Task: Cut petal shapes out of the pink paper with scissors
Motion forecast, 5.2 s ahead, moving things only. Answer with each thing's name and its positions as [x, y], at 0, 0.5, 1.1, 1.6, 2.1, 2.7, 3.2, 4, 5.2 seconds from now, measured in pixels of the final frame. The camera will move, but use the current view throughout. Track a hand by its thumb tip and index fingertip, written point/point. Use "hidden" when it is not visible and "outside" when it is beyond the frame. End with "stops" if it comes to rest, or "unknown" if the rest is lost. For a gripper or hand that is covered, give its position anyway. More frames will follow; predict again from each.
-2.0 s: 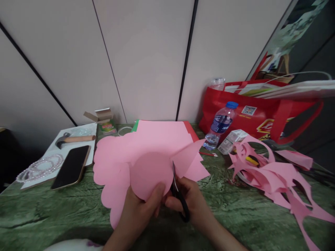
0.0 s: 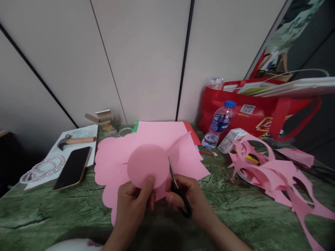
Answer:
black-handled scissors: [176, 187] [175, 186] [177, 186] [177, 186] [177, 186] [179, 184] [177, 184] [181, 180] [181, 182]
pink paper circle: [148, 167] [149, 167] [152, 168] [152, 166] [150, 165] [146, 161] [112, 156] [111, 159] hidden
pink paper sheet with cut edges: [177, 164] [177, 164] [177, 164] [177, 164] [177, 164] [177, 164] [177, 164] [177, 164] [153, 160]
left hand: [153, 176]/[151, 207] [156, 175]/[153, 208] [157, 176]/[154, 208] [155, 175]/[153, 204] [154, 173]/[153, 198] [151, 171]/[151, 190] [124, 161]/[124, 164] [125, 159]/[123, 157] [147, 164]/[149, 157]
right hand: [162, 195]/[168, 195] [162, 197]/[166, 192] [164, 195]/[168, 190] [163, 193]/[167, 189] [163, 192]/[168, 193] [164, 188]/[170, 191] [163, 183]/[167, 182] [172, 171]/[172, 178] [164, 183]/[169, 179]

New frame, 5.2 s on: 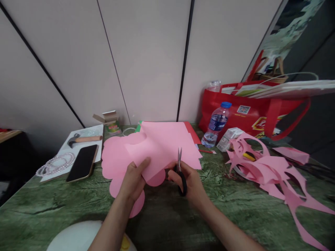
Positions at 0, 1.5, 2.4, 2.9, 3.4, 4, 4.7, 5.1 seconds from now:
black-handled scissors: [180, 172] [173, 181] stops
pink paper sheet with cut edges: [155, 152] [149, 157] [152, 160] stops
left hand: [151, 157]/[152, 152] [156, 164]/[153, 164] [159, 169]/[155, 169] [159, 169]/[157, 179] [159, 168]/[156, 182] stops
right hand: [165, 173]/[170, 170] [160, 187]/[163, 184] [164, 184]/[160, 173] [164, 182]/[161, 177] [164, 185]/[167, 179] [160, 186]/[164, 181] [163, 181]/[165, 184] [163, 180]/[165, 186]

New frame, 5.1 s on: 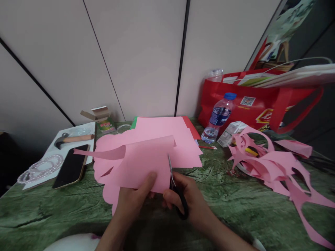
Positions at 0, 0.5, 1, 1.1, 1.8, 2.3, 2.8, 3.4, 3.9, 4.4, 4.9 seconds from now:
left hand: [154, 172]/[150, 188] [158, 174]/[155, 182] [158, 176]/[154, 173] [159, 176]/[155, 178] [160, 178]/[155, 176] [158, 177]/[154, 175] [157, 177]/[151, 179] [158, 175]/[150, 177] [155, 174]/[148, 169] [153, 172]/[148, 163] [155, 178]/[150, 165]
right hand: [161, 189]/[163, 193] [159, 198]/[163, 189] [163, 200]/[158, 181] [163, 199]/[158, 182] [161, 199]/[162, 185] [160, 198]/[166, 187] [160, 198]/[166, 188] [160, 193]/[163, 189] [161, 191]/[163, 191] [162, 192]/[165, 191] [163, 197]/[163, 184]

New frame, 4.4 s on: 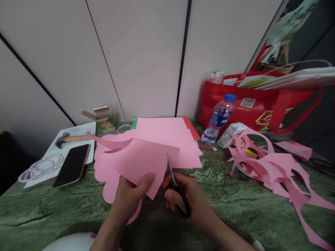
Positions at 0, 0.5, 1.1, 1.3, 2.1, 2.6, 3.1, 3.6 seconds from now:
black-handled scissors: [175, 186] [175, 185] [175, 186] [175, 186] [175, 187] [175, 188] [182, 189] [176, 188]
pink paper sheet with cut edges: [145, 162] [147, 165] [147, 166] [146, 166] [145, 166] [143, 166] [153, 171] [156, 155]
left hand: [153, 172]/[148, 163] [155, 178]/[151, 165] [154, 177]/[151, 168] [153, 178]/[151, 170] [150, 179]/[148, 170] [147, 177]/[143, 162] [172, 215]/[176, 208] [155, 167]/[158, 177]
right hand: [161, 192]/[165, 191] [163, 196]/[163, 184] [162, 198]/[163, 185] [162, 198]/[164, 187] [161, 200]/[164, 189] [161, 199]/[165, 190] [165, 188]/[174, 183] [156, 191]/[165, 186]

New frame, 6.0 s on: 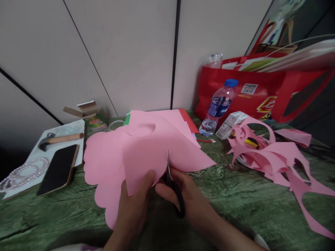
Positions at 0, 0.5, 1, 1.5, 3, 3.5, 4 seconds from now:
right hand: [152, 191]/[159, 186] [151, 195]/[160, 187] [152, 196]/[159, 186] [153, 197]/[159, 187] [152, 196]/[162, 188] [151, 199]/[161, 189] [153, 196]/[161, 190]

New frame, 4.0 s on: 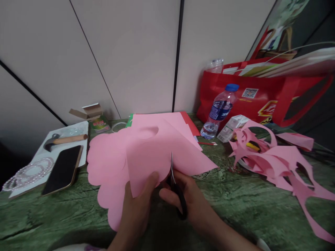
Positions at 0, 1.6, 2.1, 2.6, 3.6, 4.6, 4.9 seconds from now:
right hand: [156, 196]/[165, 190] [161, 190]/[161, 195] stops

